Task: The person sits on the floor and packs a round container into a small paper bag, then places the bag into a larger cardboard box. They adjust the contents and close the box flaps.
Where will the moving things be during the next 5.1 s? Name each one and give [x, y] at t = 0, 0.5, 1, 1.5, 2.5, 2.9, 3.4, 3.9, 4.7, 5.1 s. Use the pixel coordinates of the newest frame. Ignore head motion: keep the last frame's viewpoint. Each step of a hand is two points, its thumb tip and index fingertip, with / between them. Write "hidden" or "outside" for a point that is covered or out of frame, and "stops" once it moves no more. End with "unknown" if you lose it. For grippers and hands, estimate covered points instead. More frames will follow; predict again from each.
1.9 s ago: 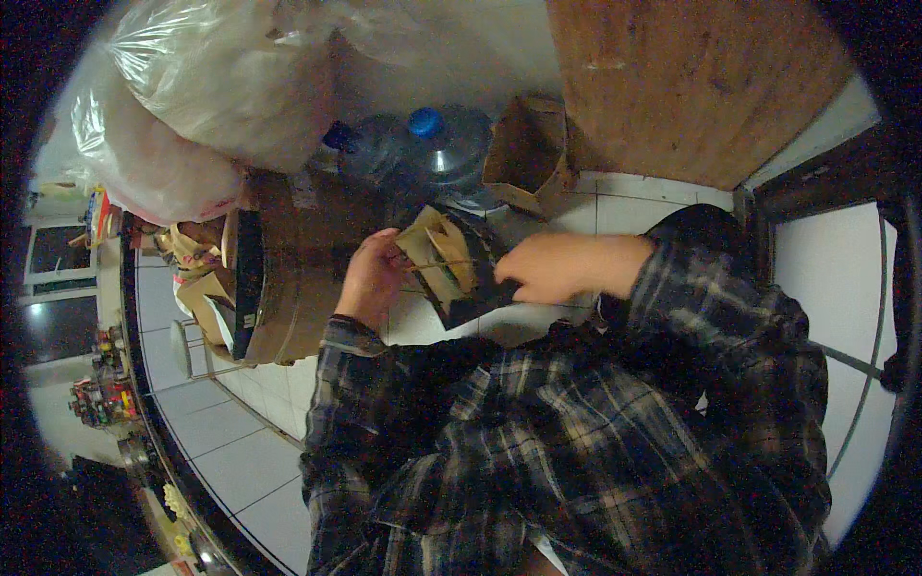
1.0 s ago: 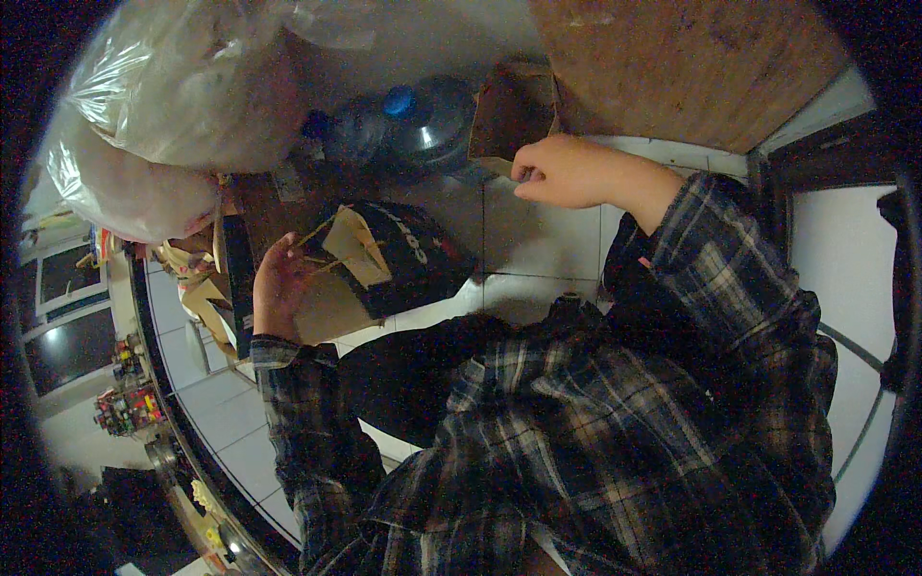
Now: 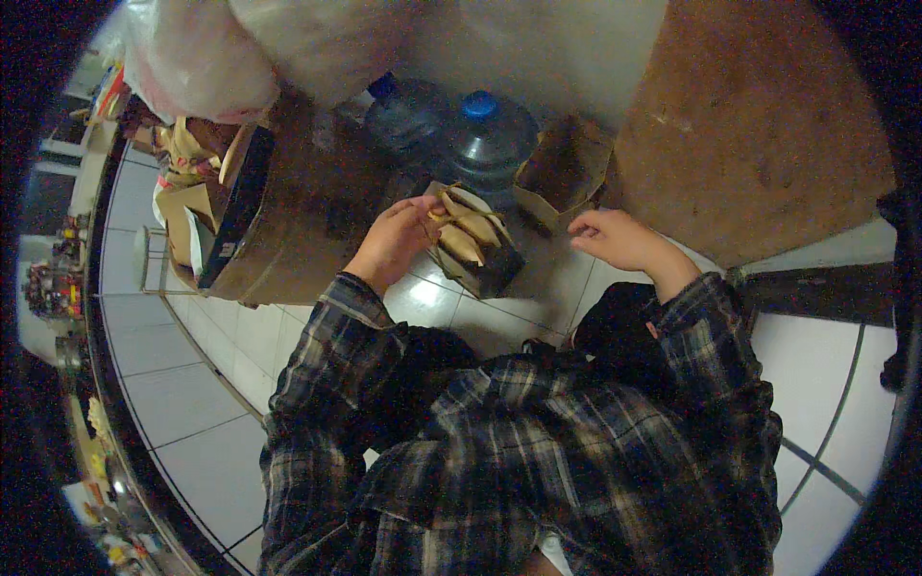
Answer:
dark coffee gift bag with yellow cord handles: [473, 239] [439, 243] [443, 241] [431, 242] [381, 234] stops
brown paper bag with ribbon handles: [563, 170] [563, 170] [563, 170] [562, 172] [586, 150] [514, 159] [544, 161] [506, 167] [519, 180] [510, 183]
left hand: [419, 205]/[432, 202] [409, 250]/[403, 234] [458, 277]/[453, 275] [455, 262]/[450, 244] [506, 279]/[470, 205] [463, 269]/[432, 224] [469, 221]/[469, 215] [453, 233]/[462, 224] [474, 235]/[474, 212] [460, 229]/[458, 201]
right hand: [573, 244]/[574, 232] [507, 284]/[494, 258] [511, 299]/[507, 290] [578, 205]/[577, 204] [626, 258]/[617, 235] [533, 340]/[504, 331] [642, 132]/[656, 97] [578, 178]/[574, 174] [582, 189]/[586, 158] [584, 207]/[591, 157]

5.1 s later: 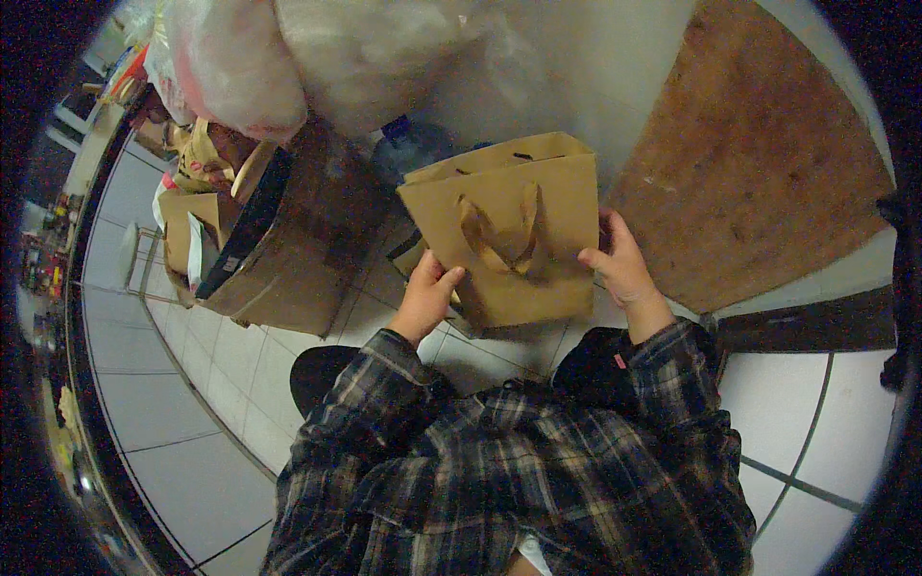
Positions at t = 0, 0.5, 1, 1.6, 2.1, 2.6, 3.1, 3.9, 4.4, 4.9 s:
brown paper bag with ribbon handles: [507, 230] [485, 249] [540, 226] [514, 230] [289, 190] [199, 205] [247, 194] [397, 274] [328, 213] [258, 227]
left hand: [459, 269]/[459, 244] [449, 292]/[454, 271] [469, 276]/[468, 262] [466, 282]/[464, 263] [251, 266]/[242, 248] [152, 255]/[147, 241] [220, 297]/[220, 286] [337, 310]/[340, 302] [275, 277]/[259, 230] [243, 289]/[235, 269]
right hand: [574, 256]/[582, 211] [552, 285]/[556, 237] [604, 225]/[602, 209] [573, 247]/[573, 221] [579, 251]/[577, 249] [580, 262]/[580, 260] [572, 265]/[571, 263] [472, 251]/[453, 236] [430, 163]/[405, 158] [310, 138]/[287, 134]

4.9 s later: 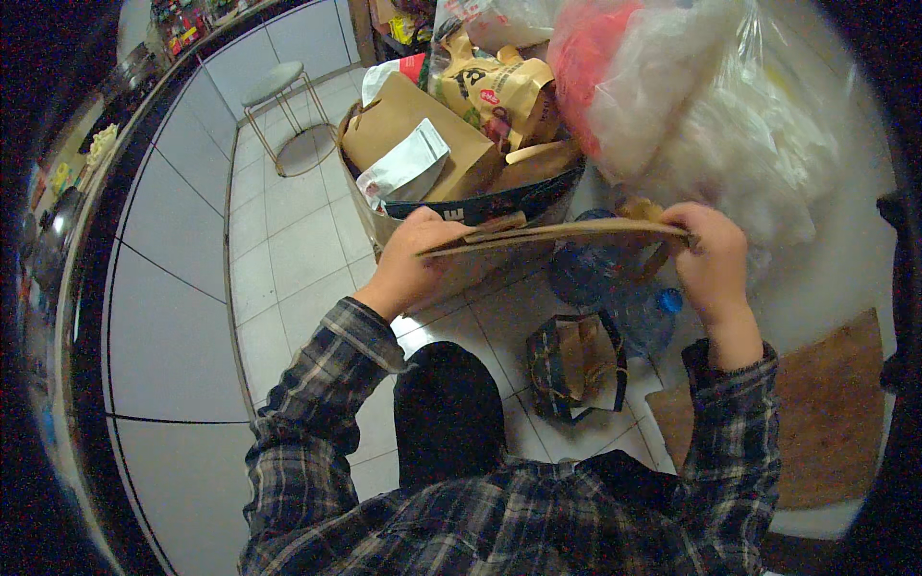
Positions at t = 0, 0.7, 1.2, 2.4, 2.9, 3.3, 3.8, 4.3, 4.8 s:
brown paper bag with ribbon handles: [555, 235] [496, 188] [507, 188] [478, 205] [471, 213] [469, 219] [470, 226] stops
left hand: [455, 253]/[469, 231] [396, 221]/[394, 216] [408, 199]/[416, 185] [403, 206]/[397, 200] [387, 158]/[381, 156] [378, 136]/[359, 124] [375, 141]/[365, 121] [365, 162]/[364, 141] [366, 172]/[364, 150]
right hand: [673, 233]/[665, 212] [583, 178]/[579, 166] [577, 189]/[582, 179] [572, 184]/[575, 167] [540, 219]/[536, 190] [516, 240]/[518, 226] [517, 245]/[515, 233] stops

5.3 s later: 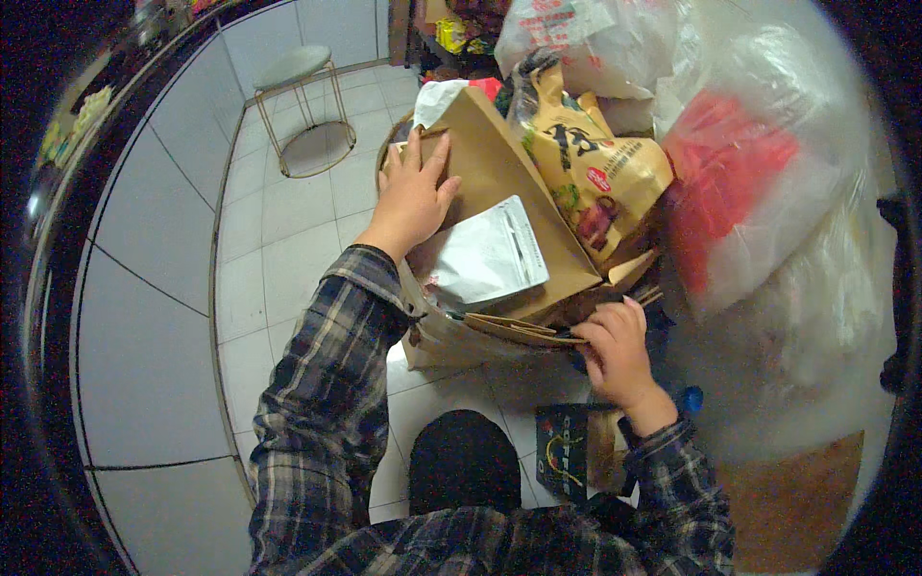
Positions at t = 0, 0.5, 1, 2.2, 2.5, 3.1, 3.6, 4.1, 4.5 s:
brown paper bag with ribbon handles: [533, 330] [537, 324] [537, 327] [542, 334] [555, 330] stops
folded brown paper bag with knotted handles: [500, 194] [518, 231] [479, 205] stops
silver-white foil pouch: [483, 256] [483, 256] [553, 232] [505, 240] [534, 248] [555, 262] [564, 253] [562, 254] [595, 269]
left hand: [448, 187]/[431, 141] [491, 178]/[498, 133] [522, 269]/[520, 237] [466, 267]/[466, 217] [489, 258]/[481, 193] [539, 260]/[546, 231] [493, 286]/[487, 246] [494, 248]/[484, 211] [548, 229]/[552, 226]
right hand: [590, 350]/[584, 330] [619, 311]/[613, 308] [607, 305]/[599, 299] [579, 347]/[593, 328] [578, 344]/[591, 307] stops

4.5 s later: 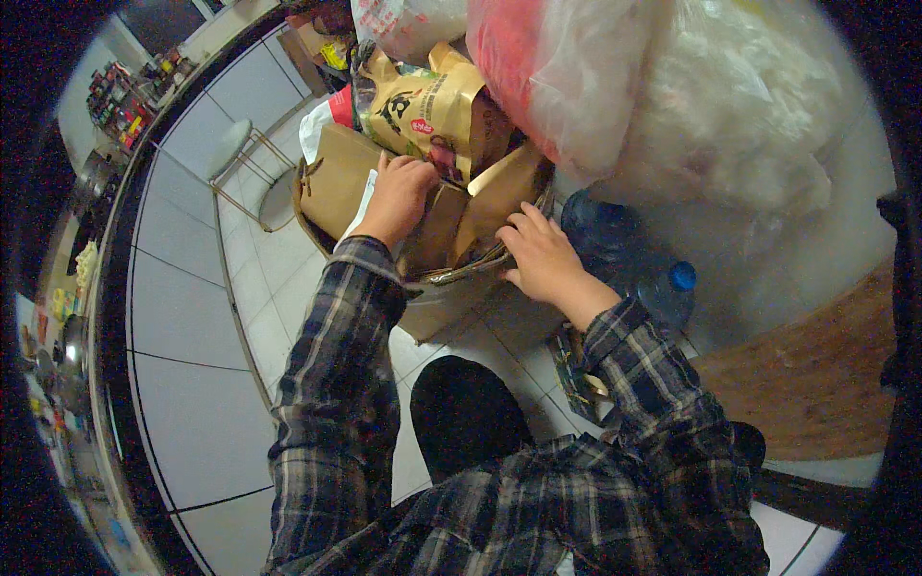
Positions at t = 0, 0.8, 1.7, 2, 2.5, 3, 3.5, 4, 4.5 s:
dark coffee gift bag with yellow cord handles: [579, 377] [579, 377] [579, 377] [579, 377] [579, 377] [579, 377] [579, 377] [594, 359] [626, 383]
silver-white foil pouch: [363, 206] [363, 206] [380, 213] [382, 211] [386, 216] [343, 230] [362, 238] stops
left hand: [428, 183]/[432, 178] [374, 206]/[341, 186] [436, 263]/[377, 199] [430, 263]/[382, 192] [397, 243]/[358, 201] [330, 218]/[322, 228] [410, 232]/[389, 226] [554, 357]/[552, 341] [589, 336]/[584, 341]
right hand: [509, 273]/[504, 234] [516, 276]/[506, 234] [513, 272]/[501, 231] [516, 272]/[504, 235] [520, 294]/[503, 238] [657, 400]/[665, 363] [637, 385]/[641, 356] [669, 396]/[672, 391] [666, 386]/[661, 394]

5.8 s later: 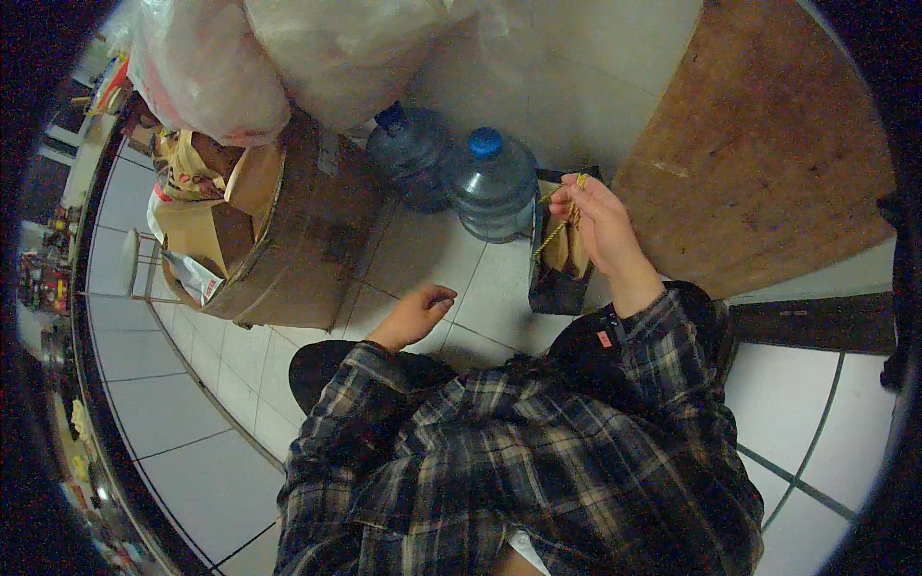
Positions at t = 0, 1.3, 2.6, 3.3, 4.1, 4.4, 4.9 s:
dark coffee gift bag with yellow cord handles: [562, 248] [464, 284] [540, 239] [557, 219] [566, 212] stops
left hand: [449, 304]/[451, 296] [457, 306]/[454, 297] [455, 311]/[451, 308] [457, 313]/[452, 310] [448, 316]/[443, 310] stops
right hand: [575, 188]/[563, 180] [489, 236]/[504, 242] [590, 170]/[587, 163] [610, 156]/[607, 147] [541, 260]/[560, 261] [548, 265]/[549, 266] [558, 222]/[555, 218]

